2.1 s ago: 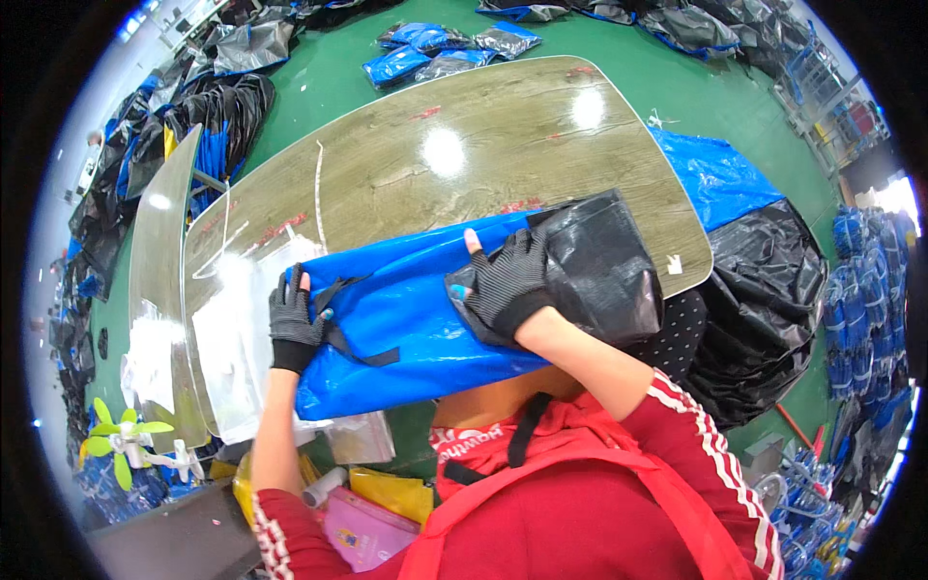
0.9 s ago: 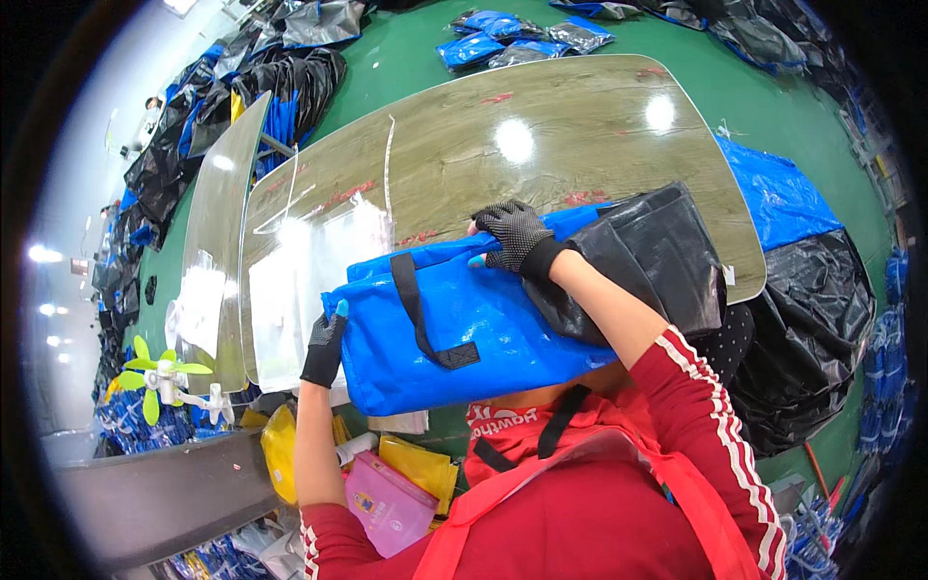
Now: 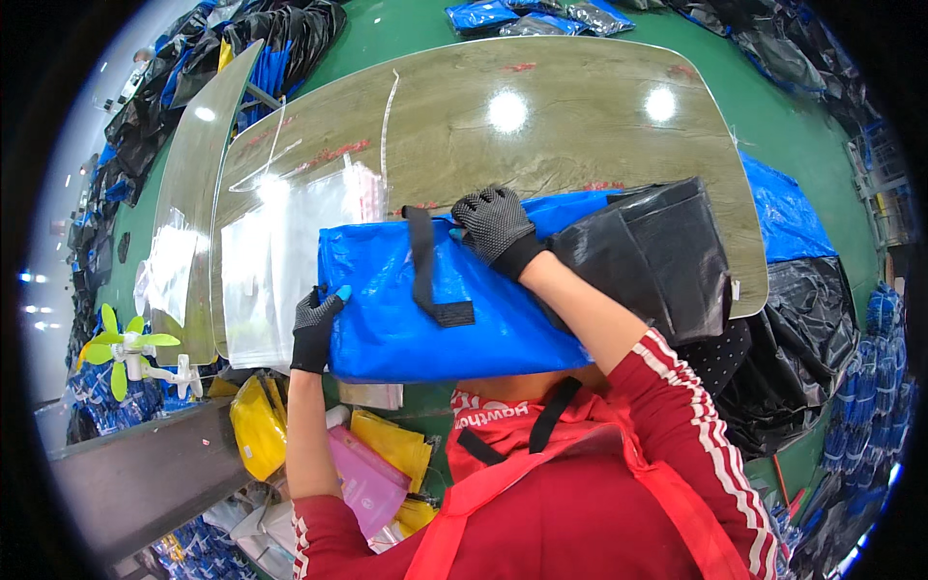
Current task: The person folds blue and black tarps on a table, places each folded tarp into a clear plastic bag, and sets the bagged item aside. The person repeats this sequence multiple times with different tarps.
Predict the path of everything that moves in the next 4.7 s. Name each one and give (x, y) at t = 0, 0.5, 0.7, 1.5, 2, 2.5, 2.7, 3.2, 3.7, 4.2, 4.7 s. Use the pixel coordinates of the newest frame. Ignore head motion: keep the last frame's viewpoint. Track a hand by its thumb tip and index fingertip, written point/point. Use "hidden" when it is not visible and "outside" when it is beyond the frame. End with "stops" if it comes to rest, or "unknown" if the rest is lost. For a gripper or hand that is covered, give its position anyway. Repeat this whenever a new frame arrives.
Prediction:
blue and black tarp: (519, 287) (519, 280) (520, 274) (523, 269) (633, 254) (634, 276) (620, 278) (632, 313) (631, 247) (641, 241) (658, 316)
clear plastic bag: hidden hidden hidden hidden hidden hidden hidden hidden (304, 276) (322, 265) (474, 235)
left hand: (340, 290)/(339, 284) (322, 286)/(320, 273) (307, 282)/(320, 273) (309, 295)/(320, 287) (706, 200)/(695, 171) (700, 244)/(683, 193) (699, 254)/(693, 211) (636, 237)/(650, 205) (571, 310)/(563, 293) (363, 236)/(363, 233) (517, 272)/(508, 258)
right hand: (457, 231)/(458, 218) (537, 284)/(543, 235) (529, 282)/(537, 237) (528, 282)/(537, 241) (531, 292)/(520, 262) (619, 383)/(606, 361) (679, 314)/(700, 273) (692, 339)/(700, 308) (687, 293)/(675, 273) (710, 297)/(699, 281) (738, 342)/(727, 300)

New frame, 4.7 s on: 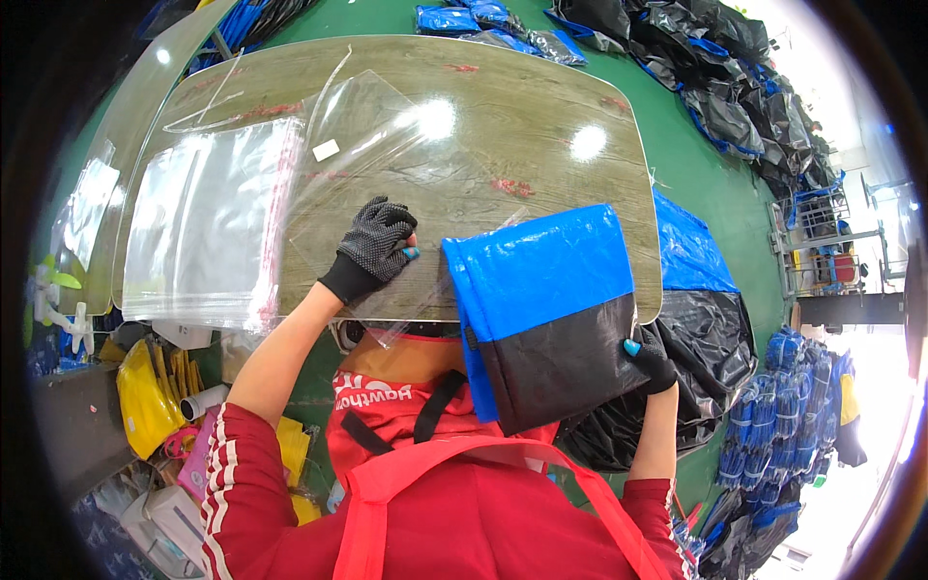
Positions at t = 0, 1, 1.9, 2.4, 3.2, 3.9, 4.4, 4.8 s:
blue and black tarp: (548, 316) (418, 327) (410, 336) (424, 347) (470, 354) (466, 360) (470, 367) (489, 372)
clear plastic bag: (380, 203) (410, 173) (447, 176) (458, 229) (503, 266) (495, 293) (502, 302) (513, 327)
left hand: (413, 253)/(406, 238) (379, 253)/(378, 247) (340, 235)/(342, 227) (376, 333)/(358, 294) (372, 320)/(372, 323) (363, 312)/(377, 294) (401, 435)/(403, 385) (428, 418)/(431, 365)
right hand: (629, 346)/(620, 309) (468, 224)/(463, 239) (505, 288)/(503, 298) (476, 369)/(490, 322) (532, 374)/(534, 336) (515, 451)/(503, 432) (515, 428)/(509, 407) (562, 376)/(544, 361)

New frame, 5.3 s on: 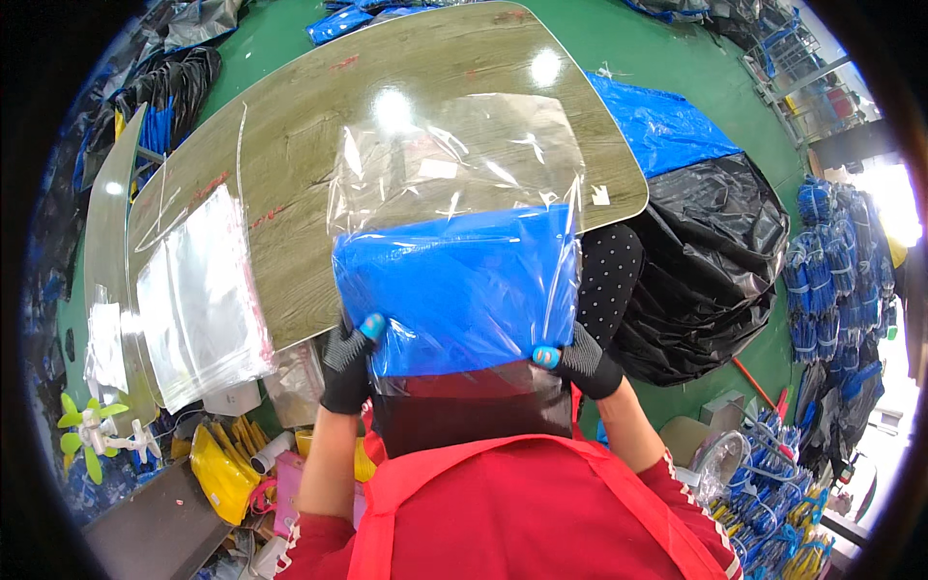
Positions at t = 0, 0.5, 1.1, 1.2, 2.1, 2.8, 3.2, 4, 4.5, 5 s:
blue and black tarp: (461, 326) (465, 333) (456, 335) (463, 329) (448, 324) (457, 269) (434, 192) (412, 82) (429, 211) (459, 229)
clear plastic bag: (458, 246) (458, 272) (451, 285) (460, 286) (442, 291) (455, 258) (434, 192) (412, 82) (428, 164) (449, 197)
left hand: (370, 350)/(374, 314) (426, 421)/(385, 369) (412, 388)/(410, 341) (390, 361)/(381, 317) (346, 305)/(362, 287) (413, 382)/(404, 335) (425, 317)/(393, 227) (202, 105)/(244, 75) (112, 160)/(162, 137) (308, 292)/(291, 234)
right hand: (535, 355)/(525, 319) (537, 394)/(543, 377) (516, 343)/(510, 308) (528, 342)/(518, 306) (519, 305)/(508, 294) (558, 336)/(559, 292) (527, 289)/(533, 156) (601, 32)/(591, 14) (694, 59)/(685, 41) (669, 77)/(647, 78)

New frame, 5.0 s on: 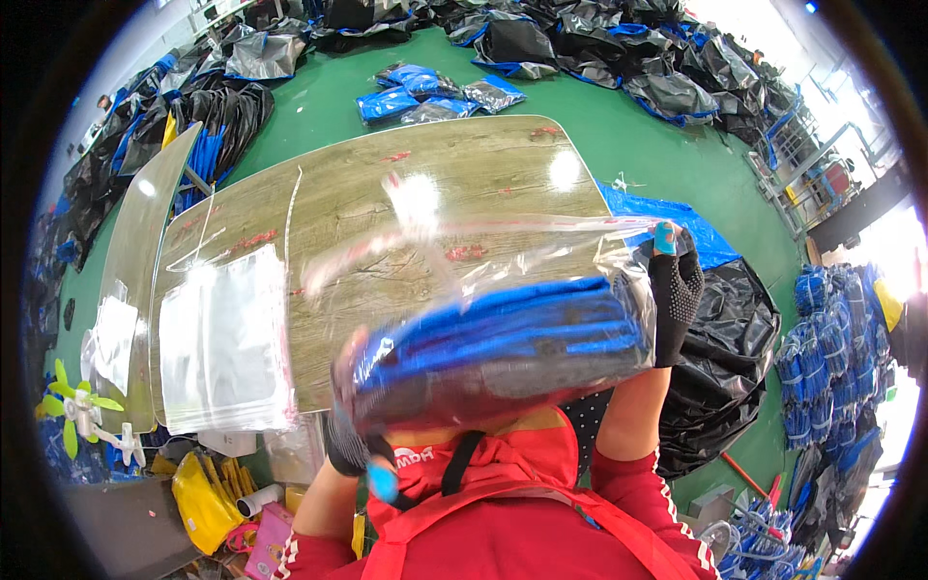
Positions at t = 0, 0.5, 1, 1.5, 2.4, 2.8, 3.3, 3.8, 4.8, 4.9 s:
blue and black tarp: (500, 348) (463, 388) (472, 393) (471, 393) (451, 398) (440, 404) (408, 399) (440, 66) hidden hidden
clear plastic bag: (496, 322) (462, 362) (470, 367) (469, 369) (449, 377) (440, 404) (411, 396) (440, 66) hidden hidden
blue and black tarp: (718, 283) (718, 283) (718, 283) (718, 283) (718, 283) (718, 283) (718, 283) (722, 272) (587, 307) (590, 296)
thin translucent backing strip: (423, 239) (404, 269) (627, 149) (578, 221) stops
thin translucent backing strip: hidden hidden hidden (399, 252) (532, 242) (550, 289) (572, 413) hidden hidden hidden
left hand: (369, 375)/(355, 321) (399, 326)/(393, 316) (364, 255)/(382, 256) (384, 259)/(390, 254) (349, 253)/(364, 258) (349, 359)/(352, 353) (377, 347)/(347, 313) (447, 127)/(450, 128) (312, 275)/(321, 260) (315, 238)/(320, 250)
right hand: (672, 228)/(655, 226) (515, 226)/(518, 226) (583, 126)/(555, 125) (405, 251)/(403, 241) (542, 252)/(537, 260) (543, 357)/(531, 351) (604, 466)/(600, 463) (695, 263)/(697, 264) (693, 310)/(717, 311) (699, 307)/(730, 314)

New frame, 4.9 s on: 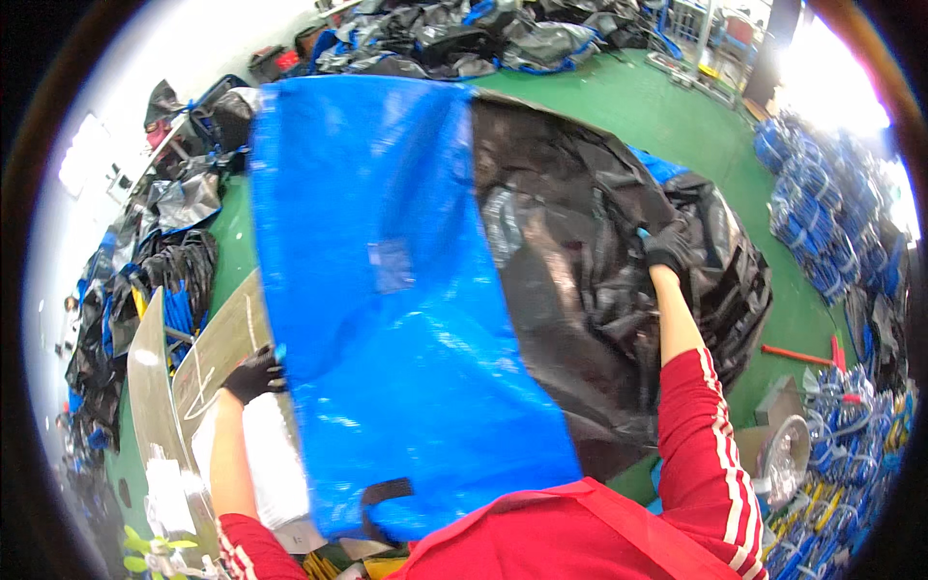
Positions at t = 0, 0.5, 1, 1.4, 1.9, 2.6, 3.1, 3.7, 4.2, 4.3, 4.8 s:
blue and black tarp: (478, 290) (455, 301) (390, 342) (394, 334) (382, 357) (386, 416) (398, 400) (424, 390) (403, 361) (407, 364) (388, 405)
left hand: (272, 348)/(283, 355) (257, 306)/(249, 304) (362, 348)/(339, 313) (457, 371)/(450, 331) (464, 322)/(462, 277) (327, 495)/(292, 477) (254, 503)/(220, 471) (462, 374)/(455, 328) (483, 358)/(500, 328) (468, 365)/(479, 334) (291, 511)/(288, 485)
right hand: (644, 229)/(680, 218) (649, 210)/(660, 207) (560, 220)/(597, 199) (569, 210)/(581, 171) (435, 283)/(398, 260) (557, 367)/(530, 366) (501, 350)/(487, 309) (545, 277)/(554, 239) (492, 299)/(503, 289) (467, 287)/(475, 277) (468, 292)/(470, 274)

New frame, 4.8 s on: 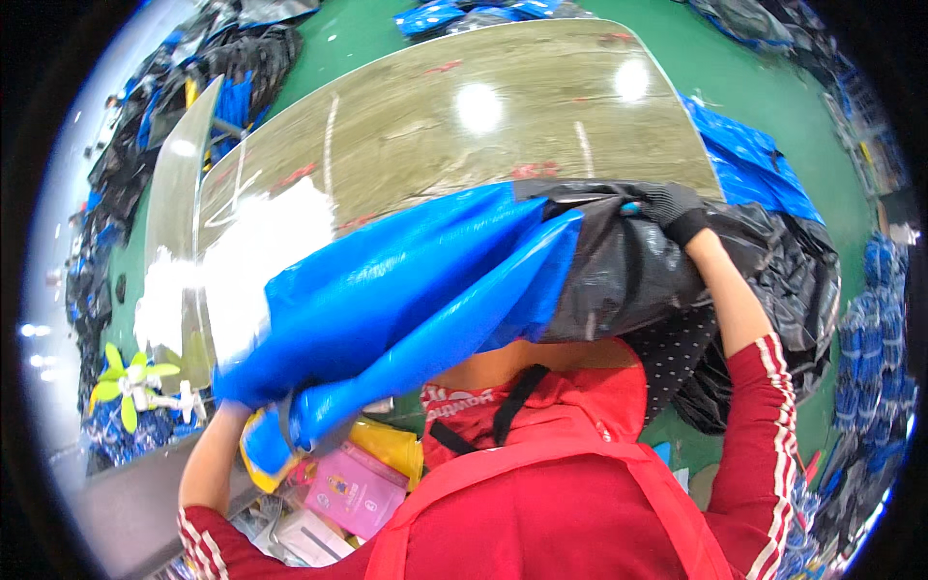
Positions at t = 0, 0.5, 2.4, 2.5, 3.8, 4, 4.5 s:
blue and black tarp: (486, 290) (473, 277) (471, 268) (469, 269) (586, 255) (576, 249) (577, 326)
left hand: (306, 369)/(313, 337) (248, 321)/(257, 332) (486, 269)/(473, 219) (470, 268)/(454, 220) (647, 259)/(645, 200) (642, 244)/(653, 192) (581, 201)/(593, 199)
right hand: (620, 206)/(624, 187) (641, 199)/(645, 187) (529, 242)/(556, 197) (500, 261)/(514, 212) (505, 350)/(507, 311) (598, 333)/(628, 287) (663, 326)/(674, 295)

